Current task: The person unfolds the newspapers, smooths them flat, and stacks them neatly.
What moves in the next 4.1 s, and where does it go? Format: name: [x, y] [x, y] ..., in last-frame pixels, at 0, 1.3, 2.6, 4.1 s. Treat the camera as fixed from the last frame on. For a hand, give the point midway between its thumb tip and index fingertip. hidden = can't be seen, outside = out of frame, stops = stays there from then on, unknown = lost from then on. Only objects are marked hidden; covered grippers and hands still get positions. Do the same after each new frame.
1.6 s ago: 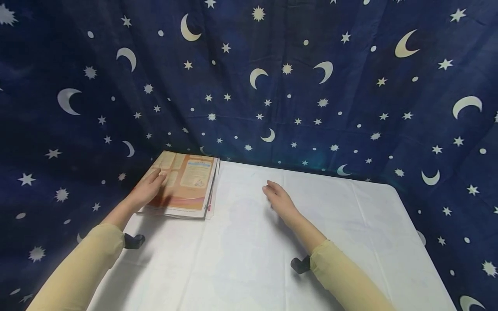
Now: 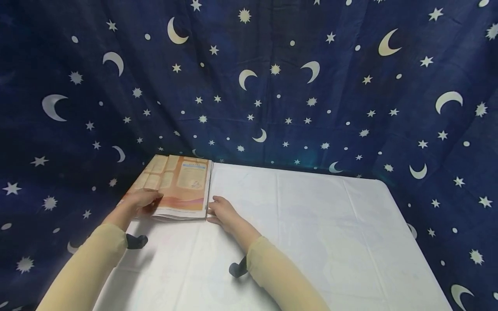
newspaper with orange back page: [183, 186] [222, 172] [296, 199] [298, 204]
left hand: [160, 195] [200, 181] [276, 212] [277, 212]
right hand: [211, 202] [239, 190] [317, 217] [325, 219]

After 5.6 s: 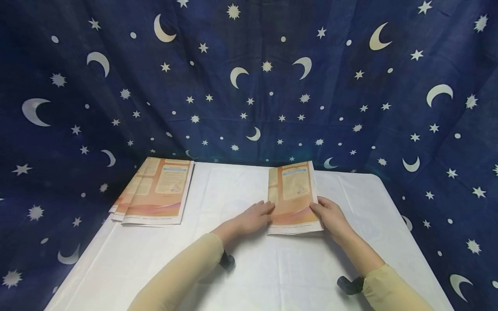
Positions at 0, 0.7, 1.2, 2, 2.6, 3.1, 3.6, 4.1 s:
newspaper with orange back page: [293, 198] [287, 192] [274, 197] [267, 196] [268, 199] stops
left hand: [275, 210] [262, 192] [242, 178] [231, 185] [223, 194] stops
right hand: [313, 201] [303, 184] [267, 183] [238, 197] [304, 205] [316, 218] [316, 219] [315, 225]

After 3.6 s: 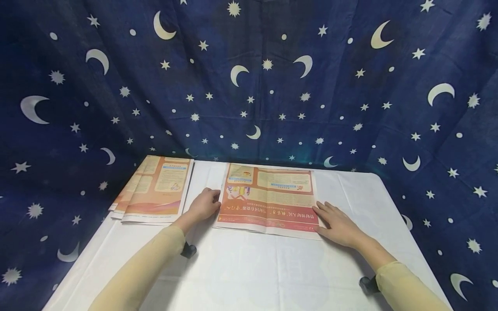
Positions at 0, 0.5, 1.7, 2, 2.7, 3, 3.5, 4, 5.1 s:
left hand: [220, 198] [221, 195] [229, 192] [227, 195] [225, 196] [226, 193] [225, 176] [226, 166] [230, 188]
right hand: [316, 218] [314, 225] [313, 212] [313, 199] [313, 204] [314, 198] [325, 180] [326, 173] [326, 191]

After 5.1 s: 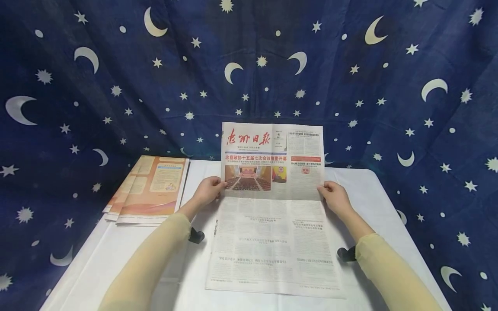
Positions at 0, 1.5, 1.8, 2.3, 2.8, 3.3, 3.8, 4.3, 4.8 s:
newspaper with orange back page: [272, 201] [291, 218] [292, 218] stops
left hand: [226, 187] [241, 202] [244, 203] [244, 203] [249, 196] [276, 222] [295, 224] [296, 224] [297, 220]
right hand: [321, 188] [343, 209] [346, 210] [347, 211] [347, 211] [347, 209] [350, 204] [343, 206] [325, 207]

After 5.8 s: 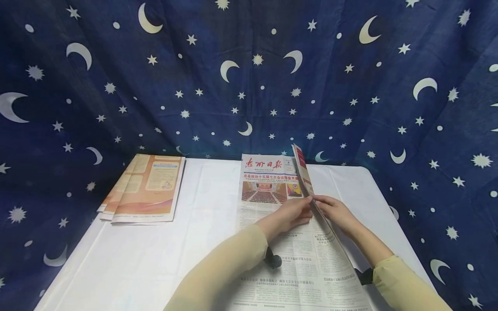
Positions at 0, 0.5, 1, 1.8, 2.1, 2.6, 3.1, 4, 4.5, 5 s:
left hand: [313, 201] [319, 204] [315, 208] [312, 207] [300, 198] [253, 184] [222, 179] [192, 194] [186, 201] [183, 204]
right hand: [316, 199] [316, 199] [318, 198] [325, 202] [332, 206] [342, 208] [353, 208] [376, 213] [394, 216] [397, 223]

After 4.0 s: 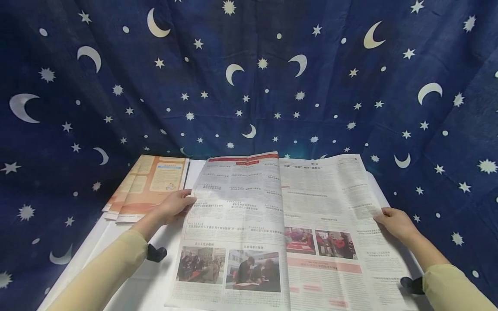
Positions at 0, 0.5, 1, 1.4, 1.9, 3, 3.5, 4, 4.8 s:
left hand: [196, 195] [189, 202] [187, 205] [186, 208] [185, 207] [185, 199] [188, 196] [184, 188] [131, 190]
right hand: [380, 217] [398, 220] [401, 227] [402, 227] [402, 226] [405, 219] [382, 206] [323, 195] [233, 195]

